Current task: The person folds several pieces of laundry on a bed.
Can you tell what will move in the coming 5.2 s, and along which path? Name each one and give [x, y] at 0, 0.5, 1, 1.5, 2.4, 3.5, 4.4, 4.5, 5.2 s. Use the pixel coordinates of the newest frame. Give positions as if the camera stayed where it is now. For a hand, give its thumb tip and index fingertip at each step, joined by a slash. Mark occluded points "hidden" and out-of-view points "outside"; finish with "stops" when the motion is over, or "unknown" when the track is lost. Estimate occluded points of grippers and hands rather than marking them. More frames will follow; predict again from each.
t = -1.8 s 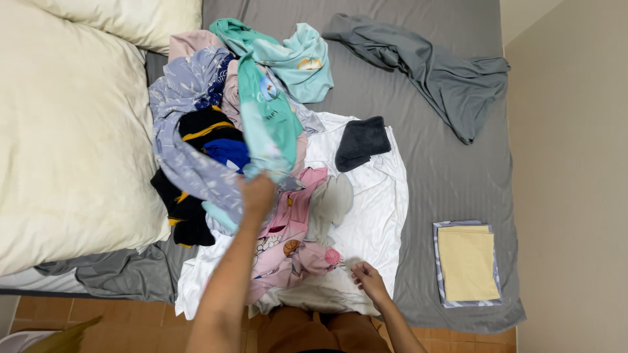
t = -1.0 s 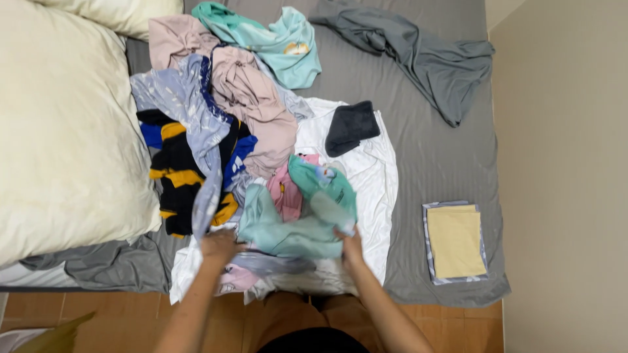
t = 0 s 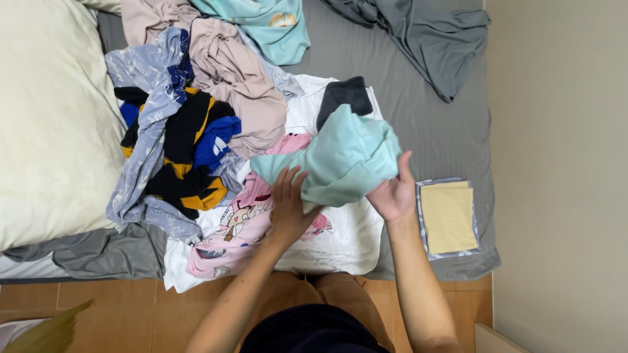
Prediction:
teal floral pillowcase with lettering: [345, 159] [321, 223] [321, 212] [300, 195] [355, 190] [377, 190] [334, 181] [336, 183] [350, 183]
left hand: [323, 212]/[301, 174] [311, 157]/[329, 160] [315, 211]/[338, 209] [203, 169]/[215, 173] [356, 150]/[361, 149] [354, 223]/[375, 200] [278, 154]/[282, 139] [277, 156]/[282, 139] [272, 133]/[289, 136]
right hand: [410, 151]/[374, 139] [335, 201]/[350, 157] [361, 167]/[370, 158] [441, 173]/[434, 168] [421, 173]/[419, 156] [431, 156]/[444, 152] [407, 179]/[394, 184] [416, 176]/[403, 169] [477, 145]/[480, 133]

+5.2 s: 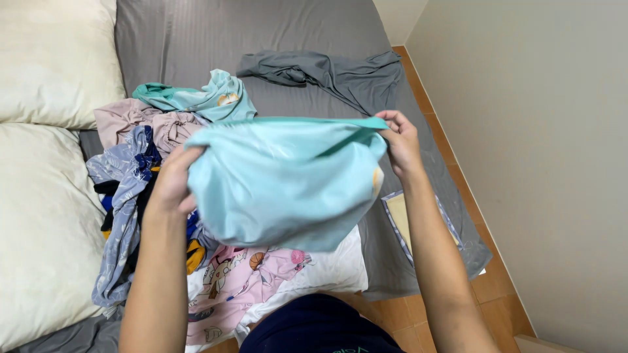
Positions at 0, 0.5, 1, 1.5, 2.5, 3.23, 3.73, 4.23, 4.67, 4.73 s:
teal floral pillowcase with lettering: [285, 181] [262, 179] [321, 173] [284, 193] [280, 216] [301, 179] [292, 206] [299, 211] [306, 217] [304, 214]
left hand: [204, 156]/[220, 156] [311, 173]/[304, 155] [276, 173]/[267, 178] [248, 125]/[267, 133] [247, 148]/[258, 151] [287, 229]/[257, 198] [223, 198]/[225, 190] [252, 207]/[256, 203] [270, 242]/[272, 222] [264, 237]/[264, 220]
right hand: [376, 125]/[377, 116] [292, 165]/[300, 133] [353, 127]/[344, 116] [319, 167]/[338, 152] [288, 250]/[311, 238] [281, 143]/[278, 133] [338, 151]/[331, 131] [361, 177]/[338, 187] [349, 177]/[336, 183] [350, 174]/[341, 178]

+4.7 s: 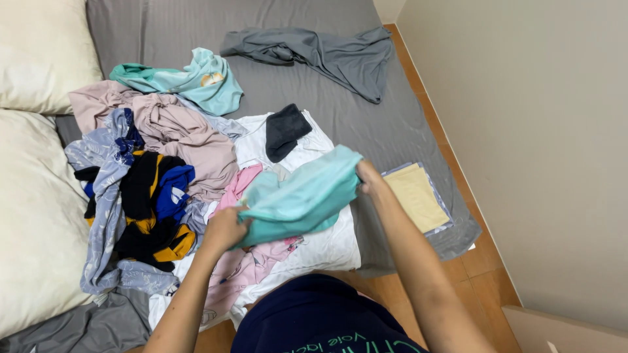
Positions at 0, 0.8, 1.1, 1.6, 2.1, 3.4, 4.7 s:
teal floral pillowcase with lettering: [299, 199] [317, 229] [328, 226] [314, 238] [318, 207] [311, 202] [303, 209]
left hand: [259, 224]/[258, 207] [273, 203]/[280, 195] [286, 225]/[287, 212] [278, 224]/[277, 209] [290, 202]/[292, 188] [269, 198]/[269, 183] [275, 181]/[287, 184]
right hand: [345, 157]/[335, 161] [376, 236]/[378, 227] [392, 234]/[385, 217] [366, 235]/[362, 227] [360, 198]/[364, 189] [366, 188]/[365, 176] [337, 189]/[328, 163]

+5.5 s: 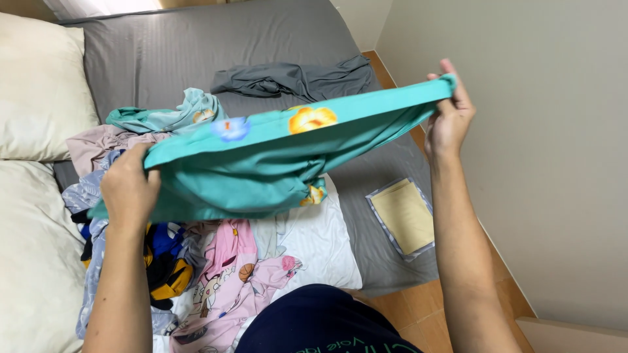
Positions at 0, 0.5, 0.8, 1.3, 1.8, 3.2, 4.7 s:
teal floral pillowcase with lettering: [270, 162] [274, 172] [288, 166] [293, 184] [272, 181] [266, 142] [250, 77]
left hand: [158, 172]/[161, 154] [37, 149]/[44, 146] [113, 162]/[93, 152] [300, 102]/[298, 91] [293, 96]/[290, 90] [115, 37]/[113, 33] [42, 134]/[57, 134]
right hand: [434, 94]/[440, 64] [475, 74]/[464, 88] [467, 58]/[456, 74] [293, 146]/[310, 106] [288, 187]/[282, 184] [382, 118]/[380, 135] [461, 131]/[456, 130]

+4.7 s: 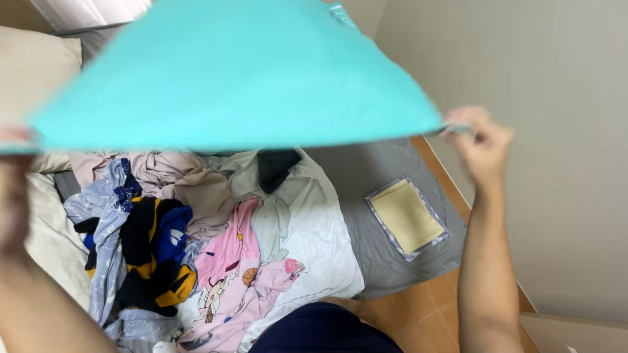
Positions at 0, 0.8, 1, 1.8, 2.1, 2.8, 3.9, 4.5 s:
teal floral pillowcase with lettering: [235, 83] [284, 243] [277, 237] [270, 193] [273, 197] [270, 111] [280, 55] [267, 63]
left hand: [20, 150]/[36, 149] outside [153, 334]/[159, 327] [215, 250]/[206, 248] [210, 254]/[206, 254] [159, 126]/[154, 118] unknown
right hand: [453, 132]/[448, 131] [426, 290]/[427, 288] [424, 272]/[419, 268] [335, 228]/[340, 222] [339, 227]/[351, 207] [399, 114]/[401, 106] [453, 13]/[447, 16] outside/[435, 4]

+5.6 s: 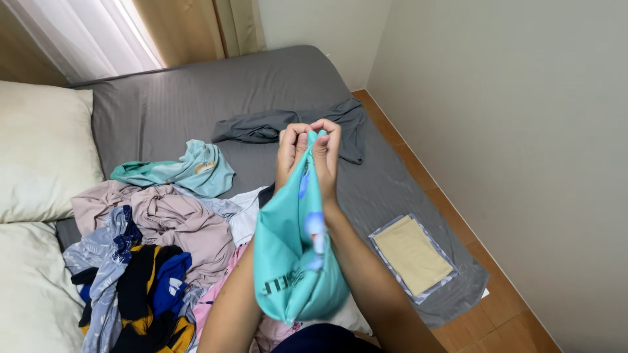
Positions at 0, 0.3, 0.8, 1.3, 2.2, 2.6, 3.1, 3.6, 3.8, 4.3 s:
teal floral pillowcase with lettering: [297, 250] [298, 226] [319, 201] [297, 188] [300, 224] [231, 207] [214, 219] [220, 229] [218, 234] [212, 222]
left hand: [304, 136]/[309, 136] [299, 154]/[294, 146] [263, 220]/[256, 198] [253, 177]/[246, 170] [268, 178]/[261, 161] [213, 157]/[209, 149] [150, 152]/[144, 149] [169, 164]/[168, 166] [170, 163]/[168, 164] [125, 175]/[108, 168]
right hand: [328, 134]/[313, 128] [318, 132]/[314, 147] [360, 116]/[362, 136] [358, 146]/[353, 145] [296, 197]/[291, 170] [316, 217]/[302, 211] [297, 204]/[299, 189] [307, 211]/[300, 200] [284, 235]/[280, 206] [329, 201]/[330, 192]

